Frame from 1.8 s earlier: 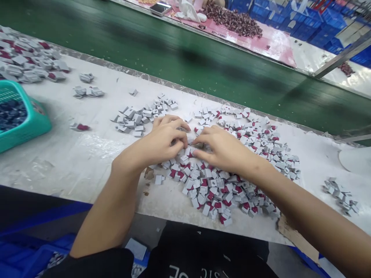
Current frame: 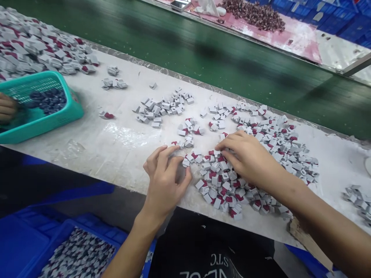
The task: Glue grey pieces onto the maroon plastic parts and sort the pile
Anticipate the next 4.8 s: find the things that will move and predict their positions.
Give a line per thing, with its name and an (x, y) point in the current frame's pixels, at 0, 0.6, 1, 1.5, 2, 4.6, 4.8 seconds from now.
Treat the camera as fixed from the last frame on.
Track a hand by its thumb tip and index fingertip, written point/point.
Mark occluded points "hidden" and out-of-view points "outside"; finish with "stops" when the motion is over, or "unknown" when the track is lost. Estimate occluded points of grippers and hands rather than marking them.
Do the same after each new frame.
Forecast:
pile of grey and maroon plastic parts: (252, 161) (254, 157) (256, 157) (256, 155) (257, 154) (250, 151) (250, 151)
left hand: (186, 167)/(186, 162) (221, 195)/(212, 164) (217, 184)/(223, 164) (214, 181)/(223, 167) (216, 181)/(222, 167) (219, 205)/(219, 191) (248, 225)/(253, 223)
right hand: (224, 149)/(217, 154) (226, 184)/(218, 153) (242, 180)/(232, 160) (249, 179)/(236, 167) (231, 173)/(229, 173) (250, 205)/(250, 204) (251, 206)/(252, 210)

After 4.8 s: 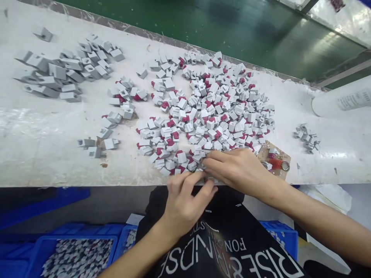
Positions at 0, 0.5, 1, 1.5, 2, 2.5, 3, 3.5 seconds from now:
pile of grey and maroon plastic parts: (209, 114) (209, 114) (209, 114) (205, 113) (203, 113) (201, 116) (200, 115) (198, 115)
small grey plastic piece: hidden (205, 168) (120, 97) (85, 113) stops
left hand: (208, 185)/(210, 182) (203, 183)/(209, 177) (212, 176)/(215, 169) (208, 172)/(211, 166) (212, 164)/(215, 154) (205, 160)/(206, 154) (213, 159)/(216, 143) (211, 158)/(211, 146)
right hand: (210, 167)/(212, 170) (209, 170)/(207, 170) (129, 106)/(123, 102) (214, 136)/(205, 137) (224, 141)/(216, 141) (237, 140)/(228, 142) (232, 135)/(225, 134) (231, 143)/(227, 139)

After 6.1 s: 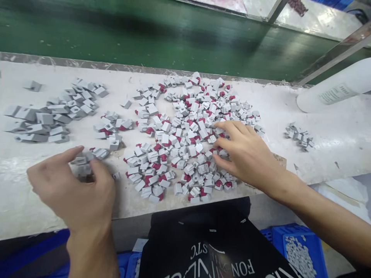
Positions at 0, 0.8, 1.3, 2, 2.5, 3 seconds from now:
pile of grey and maroon plastic parts: (192, 139) (189, 139) (191, 143) (192, 140) (201, 142) (201, 142)
right hand: (217, 149)/(216, 150) (199, 137)/(200, 142) (203, 146)/(200, 137) (198, 139)/(194, 134) unknown

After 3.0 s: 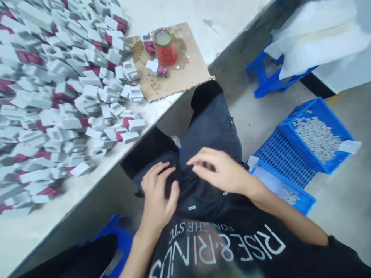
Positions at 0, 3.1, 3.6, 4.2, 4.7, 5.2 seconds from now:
pile of grey and maroon plastic parts: (49, 100) (49, 100) (49, 100) (49, 100) outside outside
left hand: (170, 185)/(172, 175) (135, 249)/(144, 216) outside (4, 213)/outside outside outside

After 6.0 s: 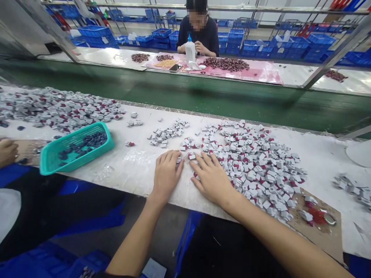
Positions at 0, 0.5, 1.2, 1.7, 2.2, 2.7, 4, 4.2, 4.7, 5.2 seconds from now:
pile of grey and maroon plastic parts: (252, 166) (251, 165) (247, 165) (247, 165) (245, 166) (244, 169) (244, 172) stops
left hand: (182, 158)/(182, 154) (180, 158)/(180, 149) (181, 158)/(185, 154) (182, 158)/(189, 155) (180, 156)/(183, 156) (196, 166)/(196, 156) (213, 166)/(208, 156) stops
right hand: (190, 176)/(189, 161) (191, 159)/(193, 152) (192, 142)/(191, 141) (190, 141)/(185, 139) (198, 157)/(198, 156) (218, 140)/(208, 135) (222, 132)/(219, 134) (231, 136)/(225, 137) (230, 137)/(228, 135) (244, 140)/(239, 140)

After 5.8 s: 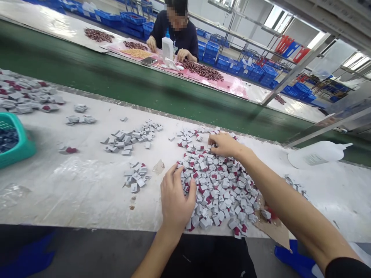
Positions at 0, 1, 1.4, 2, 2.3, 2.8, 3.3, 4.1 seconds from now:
left hand: (191, 178)/(185, 167) (187, 150)/(187, 149) (185, 146)/(185, 145) (182, 145)/(182, 143) (191, 153)/(192, 152) (186, 144)/(187, 141) (185, 143)/(186, 135) (187, 144)/(195, 144)
right hand: (212, 148)/(209, 146) (221, 139)/(218, 144) (222, 128)/(216, 126) (218, 134)/(212, 136) (205, 135)/(202, 131) (201, 134)/(196, 131) (197, 130)/(191, 129) (203, 141)/(195, 141)

